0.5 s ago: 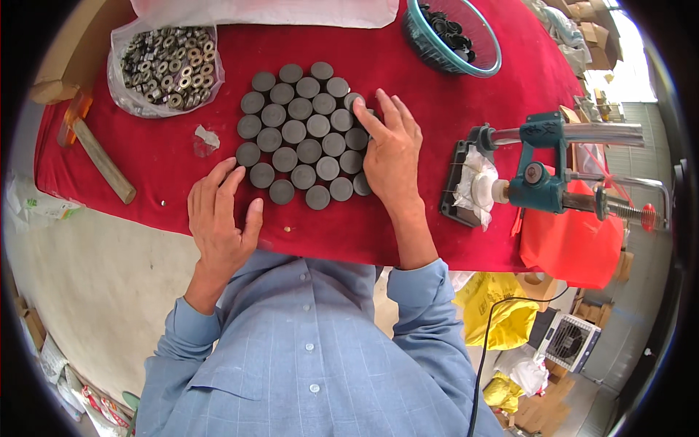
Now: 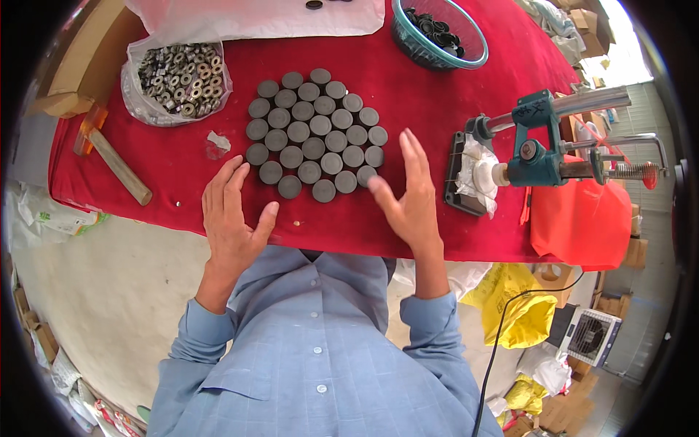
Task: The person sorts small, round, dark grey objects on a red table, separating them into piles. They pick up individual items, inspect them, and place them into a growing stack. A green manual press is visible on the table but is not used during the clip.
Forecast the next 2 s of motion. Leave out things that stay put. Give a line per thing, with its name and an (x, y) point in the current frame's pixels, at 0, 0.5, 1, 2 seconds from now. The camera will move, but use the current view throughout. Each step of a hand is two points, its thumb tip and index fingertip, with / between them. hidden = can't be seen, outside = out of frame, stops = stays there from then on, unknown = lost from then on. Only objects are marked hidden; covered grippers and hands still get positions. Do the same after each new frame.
left hand: (264, 202)/(245, 164) (239, 246)/(190, 227) (276, 206)/(277, 175) (311, 206)/(310, 193)
right hand: (373, 178)/(404, 134) (374, 204)/(404, 157) (397, 178)/(413, 147) (419, 172)/(429, 144)

